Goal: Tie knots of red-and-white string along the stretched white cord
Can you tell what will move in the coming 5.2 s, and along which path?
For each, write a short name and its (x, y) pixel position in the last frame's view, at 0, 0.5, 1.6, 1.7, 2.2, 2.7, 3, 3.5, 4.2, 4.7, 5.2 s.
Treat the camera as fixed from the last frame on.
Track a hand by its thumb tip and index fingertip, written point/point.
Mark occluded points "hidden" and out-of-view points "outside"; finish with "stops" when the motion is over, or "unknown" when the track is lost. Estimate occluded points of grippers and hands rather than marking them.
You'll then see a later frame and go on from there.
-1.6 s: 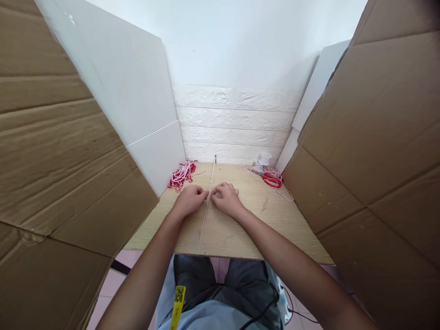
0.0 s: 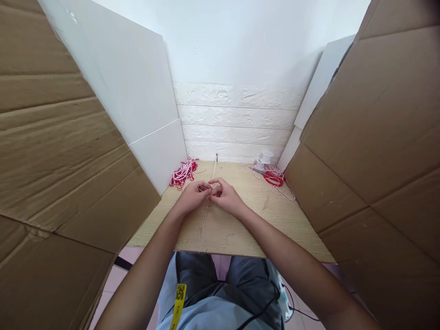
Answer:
left hand: (211, 191)/(213, 193) (207, 192)/(207, 200) (205, 192)/(202, 201) (205, 191)/(202, 201) (204, 191)/(203, 201) (205, 192)/(202, 201) (205, 193)/(201, 202) (208, 198)/(208, 201) (210, 202)/(208, 204) (203, 192)/(203, 192) (200, 186)/(198, 187)
right hand: (210, 198)/(208, 185) (212, 196)/(209, 188) (219, 200)/(222, 203) (216, 207)/(220, 212) (219, 203)/(213, 200) (214, 207)/(210, 204) (214, 206)/(212, 207) (216, 201)/(215, 201) stops

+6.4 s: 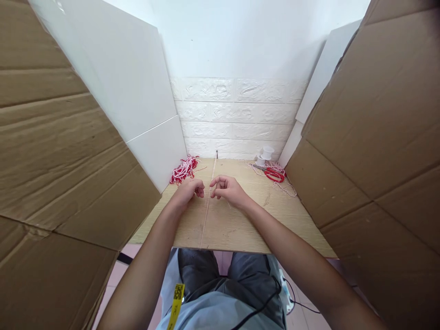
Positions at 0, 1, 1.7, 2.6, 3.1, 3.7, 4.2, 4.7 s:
left hand: (202, 187)/(203, 193) (201, 188)/(195, 194) (195, 184)/(192, 191) (207, 192)/(197, 199) (205, 192)/(198, 198) (205, 191)/(197, 197) (215, 189)/(214, 201) (203, 177)/(201, 197)
right hand: (214, 194)/(211, 187) (219, 195)/(212, 189) (223, 189)/(219, 189) (213, 193)/(217, 198) (214, 194)/(217, 197) (215, 193)/(218, 197) (212, 188)/(214, 194) (210, 189)/(211, 193)

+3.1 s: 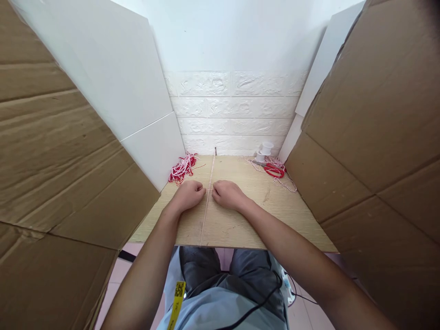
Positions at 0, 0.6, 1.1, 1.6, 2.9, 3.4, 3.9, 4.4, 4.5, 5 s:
left hand: (204, 190)/(197, 196) (204, 188)/(196, 195) (213, 187)/(213, 199) (200, 175)/(199, 195) (204, 192)/(203, 196) (202, 191)/(200, 194) (204, 191)/(201, 195) (210, 188)/(201, 193) stops
right hand: (213, 191)/(216, 194) (214, 190)/(217, 194) (211, 185)/(214, 192) (209, 187)/(210, 191) (224, 184)/(225, 188) (238, 179)/(238, 180) (231, 175)/(227, 171) (203, 194)/(209, 195) stops

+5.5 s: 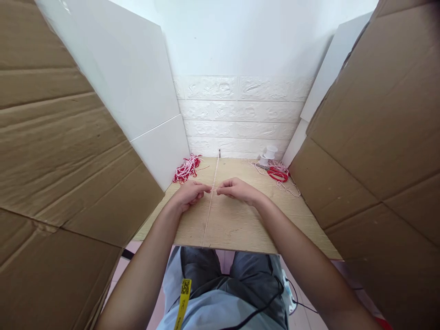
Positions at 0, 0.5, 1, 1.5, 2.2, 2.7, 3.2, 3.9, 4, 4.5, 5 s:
left hand: (212, 189)/(209, 193) (214, 192)/(206, 200) (211, 185)/(206, 195) (209, 184)/(206, 193) (208, 192)/(210, 194) (210, 195)/(210, 196) (211, 197)/(212, 197) (212, 198)/(211, 199) (212, 197)/(210, 198) (199, 181)/(197, 183) (201, 181)/(199, 183)
right hand: (216, 193)/(218, 196) (235, 185)/(241, 191) (232, 187)/(234, 190) (220, 202)/(221, 205) (224, 199)/(217, 197) (221, 201)/(217, 201) (218, 199)/(217, 201) (218, 197)/(217, 198) stops

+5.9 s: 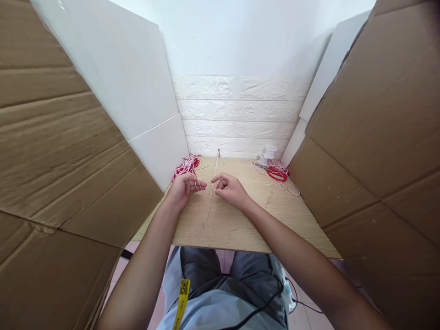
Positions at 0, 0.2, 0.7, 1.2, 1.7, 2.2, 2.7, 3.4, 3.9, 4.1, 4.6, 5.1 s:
left hand: (195, 179)/(196, 180) (200, 181)/(197, 184) (202, 187)/(202, 187) (208, 193)/(207, 196) (208, 192)/(205, 198) (208, 192)/(203, 198) (207, 192)/(202, 197) (208, 194)/(207, 194) (214, 189)/(212, 189) (215, 188)/(214, 188) (215, 187)/(213, 190) (215, 185)/(202, 195)
right hand: (218, 191)/(212, 183) (217, 190)/(213, 182) (220, 191)/(214, 184) (219, 193)/(215, 189) (217, 193)/(217, 195) (216, 192)/(218, 196) (217, 192)/(219, 195) (221, 189)/(220, 187) (208, 191)/(215, 195) (209, 196)/(216, 196) (212, 189)/(214, 192) (221, 179)/(233, 189)

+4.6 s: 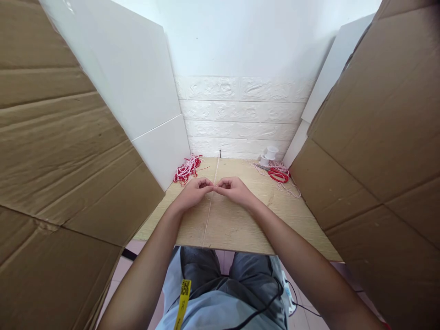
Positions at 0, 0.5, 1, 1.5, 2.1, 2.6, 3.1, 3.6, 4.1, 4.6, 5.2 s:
left hand: (217, 187)/(215, 190) (216, 185)/(203, 195) (213, 188)/(201, 198) (213, 186)/(203, 196) (210, 189)/(204, 196) (210, 196)/(212, 196) (212, 198)/(214, 198) (215, 201)/(213, 203) (207, 193)/(207, 192) (207, 189)/(203, 193) (209, 190)/(210, 196)
right hand: (214, 189)/(215, 192) (222, 179)/(234, 189) (229, 185)/(228, 180) (222, 181)/(225, 182) (221, 189)/(220, 189) (223, 199)/(217, 196) (221, 201)/(218, 201) (218, 199)/(218, 199) (220, 199)/(219, 200) (220, 199)/(219, 199) (224, 196)/(215, 189)

